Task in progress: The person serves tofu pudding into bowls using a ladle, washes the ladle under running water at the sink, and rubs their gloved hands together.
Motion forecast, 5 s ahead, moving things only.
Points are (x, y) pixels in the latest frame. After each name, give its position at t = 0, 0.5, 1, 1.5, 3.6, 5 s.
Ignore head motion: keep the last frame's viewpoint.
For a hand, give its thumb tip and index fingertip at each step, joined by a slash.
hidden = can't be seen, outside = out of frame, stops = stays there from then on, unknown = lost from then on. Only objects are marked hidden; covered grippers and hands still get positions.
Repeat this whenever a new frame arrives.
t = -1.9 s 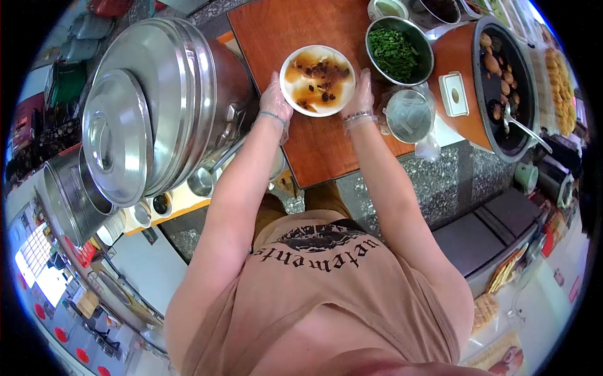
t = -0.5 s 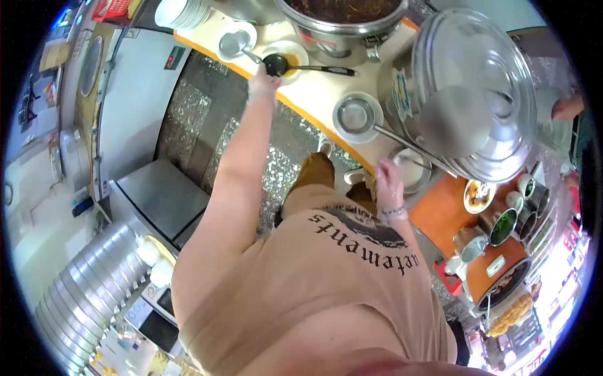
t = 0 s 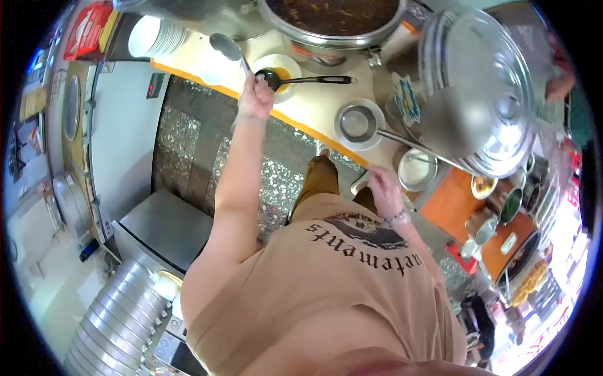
shallow steel ladle: (232, 53) (362, 176) (502, 223) (499, 192) (508, 213) (495, 183)
white bowl for a small tofu portion: hidden hidden hidden hidden (123, 70) (441, 215)
left hand: (250, 75)/(257, 82) (341, 224)/(335, 220) (448, 261)/(449, 247) (428, 240)/(428, 233) (120, 89)/(121, 85) (430, 232)/(426, 207)
right hand: (373, 179)/(373, 170) (385, 231)/(376, 218) (479, 236)/(471, 233) (483, 211)/(479, 213) (488, 218)/(480, 224) (478, 202)/(475, 199)

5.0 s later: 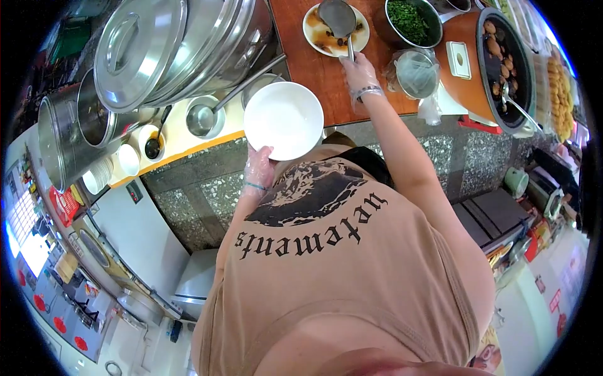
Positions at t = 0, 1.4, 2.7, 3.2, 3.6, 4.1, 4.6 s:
shallow steel ladle: (340, 22) (334, 29) (347, 28) (313, 67) (300, 62) (343, 26) (335, 28)
white bowl for a small tofu portion: (284, 120) (282, 122) (287, 93) (293, 75) (294, 81) (288, 90) (280, 96)
left hand: (272, 150)/(259, 130) (270, 152)/(256, 132) (274, 120)/(262, 104) (281, 99)/(269, 82) (282, 105)/(270, 87) (277, 118)/(264, 100) (269, 124)/(256, 105)
right hand: (341, 60)/(347, 59) (336, 61)/(337, 70) (366, 63)/(358, 65) (352, 100)/(354, 110) (343, 103)/(350, 89) (345, 61)/(351, 60) (334, 61)/(340, 63)

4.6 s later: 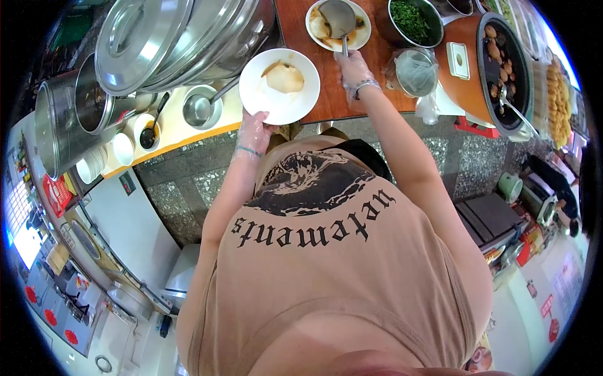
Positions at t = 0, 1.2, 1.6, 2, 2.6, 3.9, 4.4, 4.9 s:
shallow steel ladle: (338, 23) (336, 32) (319, 71) (334, 72) (303, 73) (125, 147) stops
white bowl for a small tofu portion: (280, 86) (298, 62) (309, 81) (322, 86) stops
black long-handled ladle: (153, 126) (153, 126) (153, 126) (153, 126) (153, 126) (153, 126) (153, 126) (141, 145)
left hand: (267, 114)/(254, 95) (282, 85)/(274, 70) (295, 101)/(283, 85) (309, 103)/(301, 88) (259, 123)/(250, 120) (140, 191)/(146, 186) (147, 165)/(154, 160) (163, 166)/(170, 163)
right hand: (335, 55)/(341, 57) (364, 72)/(358, 77) (351, 111)/(356, 101) (370, 113)/(374, 96) (344, 107)/(339, 85) (122, 150)/(128, 153) (166, 103)/(167, 98) (163, 155)/(178, 142)

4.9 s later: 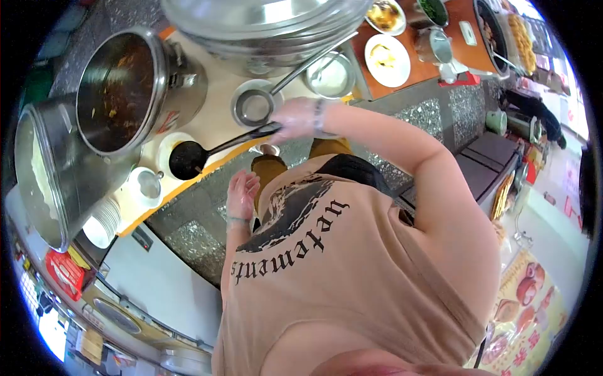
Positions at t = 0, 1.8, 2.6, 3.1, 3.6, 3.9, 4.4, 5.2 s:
black long-handled ladle: (210, 151) (440, 28) (118, 95) (98, 136) (196, 137) (398, 100) (453, 46) (438, 29)
left hand: (242, 176)/(245, 172) (380, 71)/(363, 56) (235, 193)/(230, 176) (225, 189)/(223, 172) (224, 180)/(232, 160) (261, 146)/(275, 127) (368, 102)/(379, 97) (367, 101)/(377, 98)
right hand: (275, 145)/(285, 129) (504, 71)/(490, 65) (136, 107)/(136, 100) (134, 111)/(144, 107) (319, 112)/(303, 105) (474, 127)/(451, 108) (477, 86)/(467, 76) (441, 65)/(445, 54)

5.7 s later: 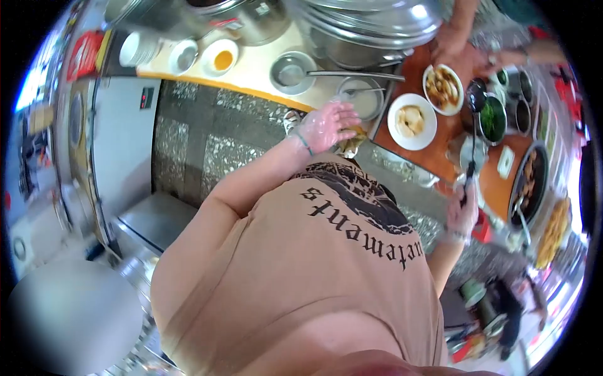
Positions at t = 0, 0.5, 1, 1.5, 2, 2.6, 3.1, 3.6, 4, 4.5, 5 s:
white bowl for a small tofu portion: (412, 121) (412, 121) (412, 121) (412, 121) (414, 121) (270, 91) (123, 91) (106, 63) (86, 88) (81, 91) (78, 97)
black long-handled ladle: (474, 119) (277, 46) (235, 60) stops
left hand: (335, 101)/(351, 108) (241, 93)/(259, 93) (187, 99)/(204, 99) (308, 80)/(321, 89) (407, 109)/(399, 104) (236, 110)/(243, 97) (113, 113)/(118, 109) (90, 98)/(97, 97) (76, 105)/(81, 103) (79, 103)/(78, 98) (67, 125)/(65, 127)
right hand: (473, 186)/(469, 179) (331, 111)/(326, 92) (244, 62)/(251, 63) (417, 122)/(418, 120) (420, 141)/(420, 133) (300, 103)/(299, 94) (133, 81)/(138, 80) (110, 56)/(114, 53) (88, 83)/(91, 82) (83, 89)/(85, 88) (78, 96)/(83, 95)

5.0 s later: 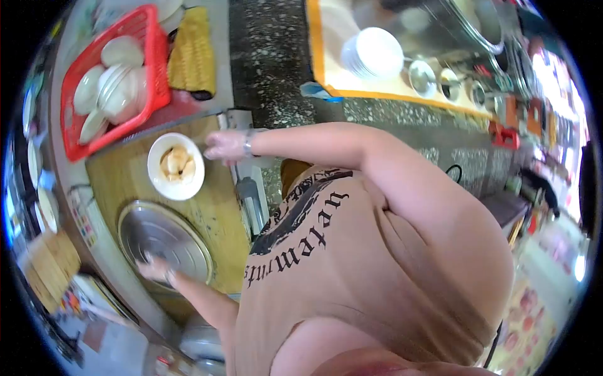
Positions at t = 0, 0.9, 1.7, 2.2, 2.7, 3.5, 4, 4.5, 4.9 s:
shallow steel ladle: (423, 78) (423, 78) (422, 75) (493, 100) (491, 139) (326, 119) (208, 61) outside hidden
left hand: (147, 249)/(138, 255) (435, 128)/(429, 126) (437, 74)/(431, 73) (495, 126)/(493, 125) (494, 161)/(491, 164) (373, 160)/(369, 161) (230, 108)/(233, 109) outside/(198, 6) outside
right hand: (211, 155)/(214, 152) (474, 174)/(472, 170) (493, 173)/(490, 173) (505, 167)/(502, 164) (489, 153)/(486, 148) (391, 106)/(378, 99) (273, 28)/(270, 24) outside outside

